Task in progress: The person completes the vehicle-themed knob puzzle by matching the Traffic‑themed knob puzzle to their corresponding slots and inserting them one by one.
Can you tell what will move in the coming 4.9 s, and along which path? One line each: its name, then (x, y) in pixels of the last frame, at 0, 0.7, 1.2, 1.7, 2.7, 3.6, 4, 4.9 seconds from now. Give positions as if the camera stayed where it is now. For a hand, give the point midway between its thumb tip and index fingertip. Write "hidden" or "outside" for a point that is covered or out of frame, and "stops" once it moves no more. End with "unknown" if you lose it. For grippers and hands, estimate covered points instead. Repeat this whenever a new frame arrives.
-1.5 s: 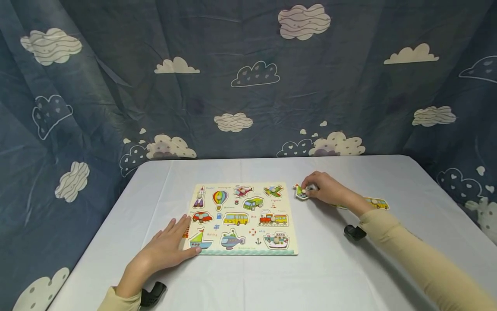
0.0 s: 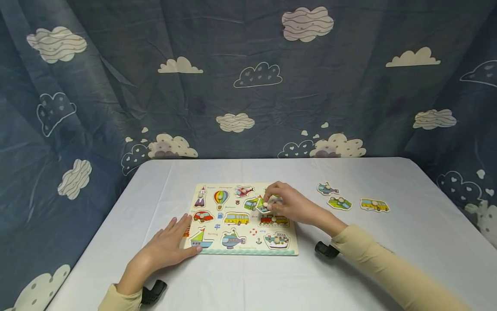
sailboat puzzle piece: (263, 206) (238, 216) (222, 226) (208, 234) (200, 240) stops
right hand: (273, 206) (248, 217) (232, 225) (217, 232) (208, 238) (219, 226) (235, 219) (292, 205)

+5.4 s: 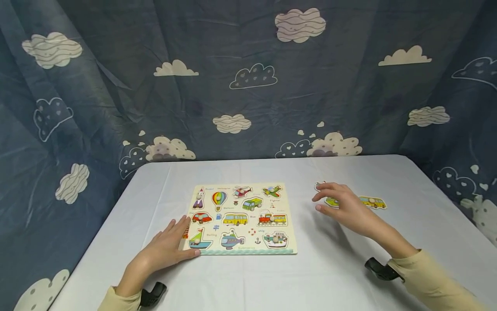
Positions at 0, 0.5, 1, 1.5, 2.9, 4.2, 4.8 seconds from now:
yellow bus puzzle piece: (373, 203) (373, 203) (373, 203) (372, 202) (357, 195) (310, 204) (286, 203)
right hand: (320, 205) (352, 203) (374, 195) (377, 199) (361, 195) (316, 204) (293, 204)

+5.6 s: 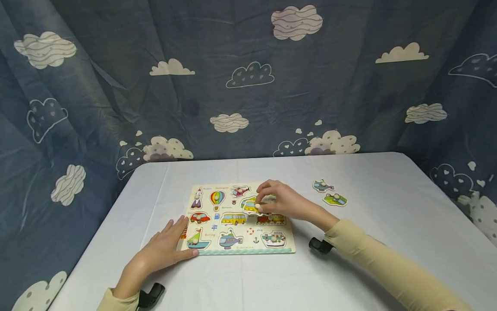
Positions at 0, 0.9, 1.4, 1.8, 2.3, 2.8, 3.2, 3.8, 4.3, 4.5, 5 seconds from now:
yellow bus puzzle piece: (254, 206) (235, 215) stops
right hand: (264, 208) (245, 213) (241, 218) (240, 218) (241, 214) (251, 196) (270, 191) (307, 186) (327, 195) (332, 192) (344, 192)

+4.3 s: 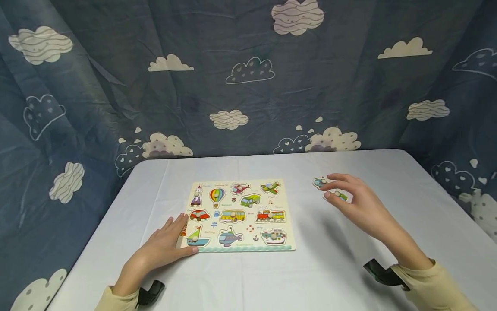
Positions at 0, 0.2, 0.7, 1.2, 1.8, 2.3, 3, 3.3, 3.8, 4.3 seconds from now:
green truck puzzle piece: (337, 196) (337, 196) (337, 196) (337, 196) (336, 198) (334, 198) (335, 199) (335, 198) (333, 199) (325, 198)
right hand: (328, 193) (332, 190) (344, 190) (346, 193) (344, 196) (343, 196) (340, 196) (341, 195) (338, 195) (326, 196)

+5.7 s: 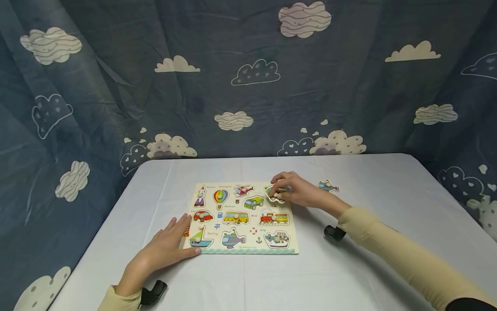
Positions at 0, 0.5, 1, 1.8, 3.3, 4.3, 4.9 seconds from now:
green truck puzzle piece: (275, 194) (262, 197) (254, 201) stops
right hand: (280, 196) (266, 199) (259, 202) (259, 202) (286, 186) (328, 183) (334, 184)

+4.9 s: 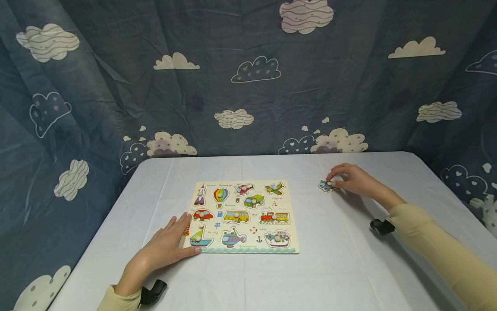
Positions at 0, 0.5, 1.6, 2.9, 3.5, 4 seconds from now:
blue submarine puzzle piece: (327, 185) (327, 185) (316, 193) (276, 206) (260, 218) (246, 227)
right hand: (335, 182) (334, 184) (324, 191) (284, 205) (268, 217) (255, 224)

